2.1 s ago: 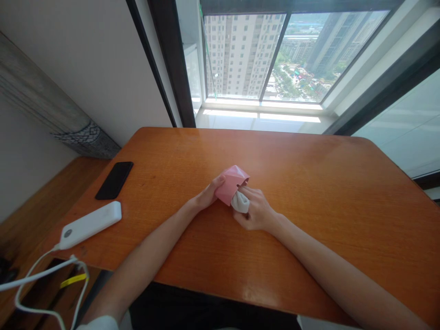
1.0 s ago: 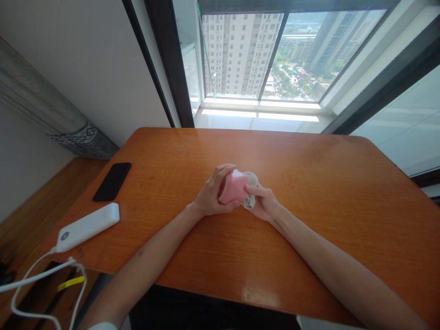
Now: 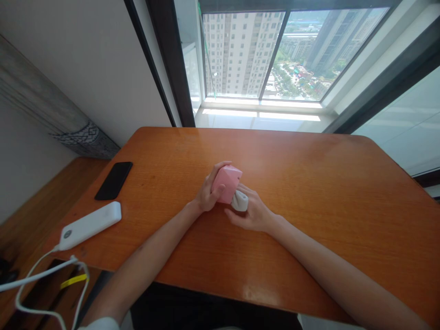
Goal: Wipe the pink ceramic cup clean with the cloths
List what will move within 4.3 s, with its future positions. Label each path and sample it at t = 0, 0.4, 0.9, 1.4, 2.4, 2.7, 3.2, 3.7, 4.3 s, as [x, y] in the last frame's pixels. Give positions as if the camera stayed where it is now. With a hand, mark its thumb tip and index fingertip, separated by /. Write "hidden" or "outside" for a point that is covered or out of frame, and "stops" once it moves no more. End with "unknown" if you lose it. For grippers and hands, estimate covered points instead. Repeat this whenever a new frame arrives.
pink faceted ceramic cup: [227, 184] [228, 184] [234, 185] [235, 186] [233, 182] [233, 187] [237, 190] [229, 189] [233, 184]
light grey cloth: [240, 201] [241, 201] [251, 187] [250, 195] [248, 199] [249, 192] [254, 200] [242, 201] [250, 191]
left hand: [225, 188]/[229, 164] [225, 190]/[229, 164] [241, 210]/[232, 162] [239, 209]/[233, 165] [228, 202]/[230, 161] [237, 212]/[233, 162] [238, 212]/[238, 168] [224, 195]/[232, 167] [234, 206]/[232, 164]
right hand: [227, 209]/[229, 207] [223, 206]/[225, 202] [240, 194]/[238, 185] [250, 175]/[238, 183] [226, 202]/[236, 207] [232, 195]/[234, 189] [249, 177]/[237, 182] [222, 215]/[230, 209] [235, 187]/[235, 181]

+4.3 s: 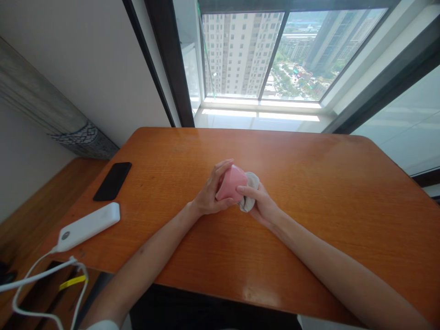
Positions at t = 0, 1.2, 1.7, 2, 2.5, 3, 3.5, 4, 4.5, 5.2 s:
light grey cloth: [250, 192] [246, 193] [245, 192] [247, 193] [245, 195] [243, 195] [249, 190] [242, 199] [244, 193] [247, 192]
left hand: [234, 206]/[231, 165] [225, 195]/[230, 166] [222, 196]/[228, 162] [228, 201]/[230, 166] [221, 194]/[228, 162] [221, 193]/[230, 167] [227, 200]/[230, 164] [218, 190]/[229, 164] [223, 196]/[230, 169] [224, 200]/[229, 167]
right hand: [234, 188]/[234, 181] [225, 197]/[233, 196] [225, 201]/[234, 202] [232, 188]/[233, 186] [226, 203]/[233, 204] [220, 212]/[228, 201] [232, 185]/[235, 185] [225, 205]/[231, 208] [221, 208]/[231, 201] [230, 189]/[233, 191]

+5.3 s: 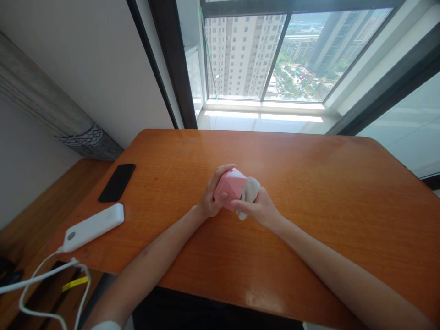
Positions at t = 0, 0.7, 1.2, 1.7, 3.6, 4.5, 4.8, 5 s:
light grey cloth: [249, 194] [251, 195] [249, 192] [245, 197] [247, 195] [253, 192] [245, 197] [242, 201]
left hand: [225, 198]/[232, 168] [232, 204]/[237, 172] [226, 195]/[231, 162] unknown
right hand: [227, 204]/[236, 201] [239, 185]/[236, 186] [228, 202]/[233, 197] [222, 213]/[232, 205] [227, 205]/[236, 205] [233, 192]/[237, 188] [222, 213]/[234, 208] [228, 209]/[234, 213]

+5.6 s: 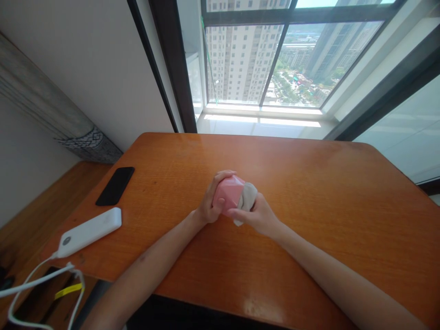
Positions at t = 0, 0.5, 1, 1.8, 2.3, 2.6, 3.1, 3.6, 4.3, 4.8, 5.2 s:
light grey cloth: [247, 198] [251, 196] [243, 206] [244, 206] [254, 197] [244, 208] [251, 198] [246, 204] [244, 207] [251, 200] [244, 203]
left hand: [224, 204]/[231, 176] [229, 210]/[228, 167] [224, 202]/[233, 177] [220, 204]/[232, 173] [233, 218]/[232, 174] unknown
right hand: [225, 212]/[234, 207] [229, 202]/[236, 202] [223, 218]/[235, 218] [222, 219]/[234, 219] [238, 190]/[236, 191] [225, 219]/[236, 220] [241, 184]/[236, 190] [230, 213]/[240, 217] [226, 216]/[235, 220] [240, 186]/[238, 194] [227, 213]/[234, 216]

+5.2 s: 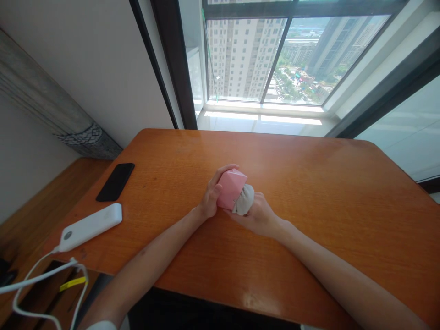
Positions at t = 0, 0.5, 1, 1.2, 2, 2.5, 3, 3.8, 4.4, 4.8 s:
light grey cloth: [244, 200] [248, 195] [244, 198] [244, 197] [238, 208] [251, 194] [240, 202] [247, 197] [248, 188] [241, 196]
right hand: [227, 210]/[234, 212] [233, 198]/[231, 193] [229, 199]/[230, 206] [228, 197]/[235, 206] [226, 212]/[231, 216] [230, 202]/[236, 197] [231, 208]/[235, 218] [238, 188]/[236, 195] [229, 197]/[240, 202] [229, 206]/[233, 212]

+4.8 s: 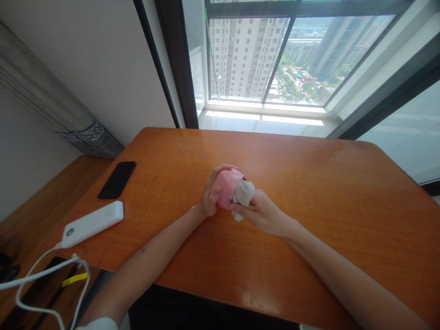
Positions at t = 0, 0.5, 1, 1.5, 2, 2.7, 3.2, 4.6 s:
light grey cloth: [243, 195] [254, 184] [240, 203] [249, 195] [245, 199] [239, 205] [249, 192] [238, 197]
right hand: [230, 205]/[234, 211] [234, 192]/[242, 196] [228, 214]/[236, 216] [230, 203]/[239, 203] [231, 209]/[242, 212] [230, 212]/[235, 217] [236, 193]/[237, 199] [243, 205]/[237, 209]

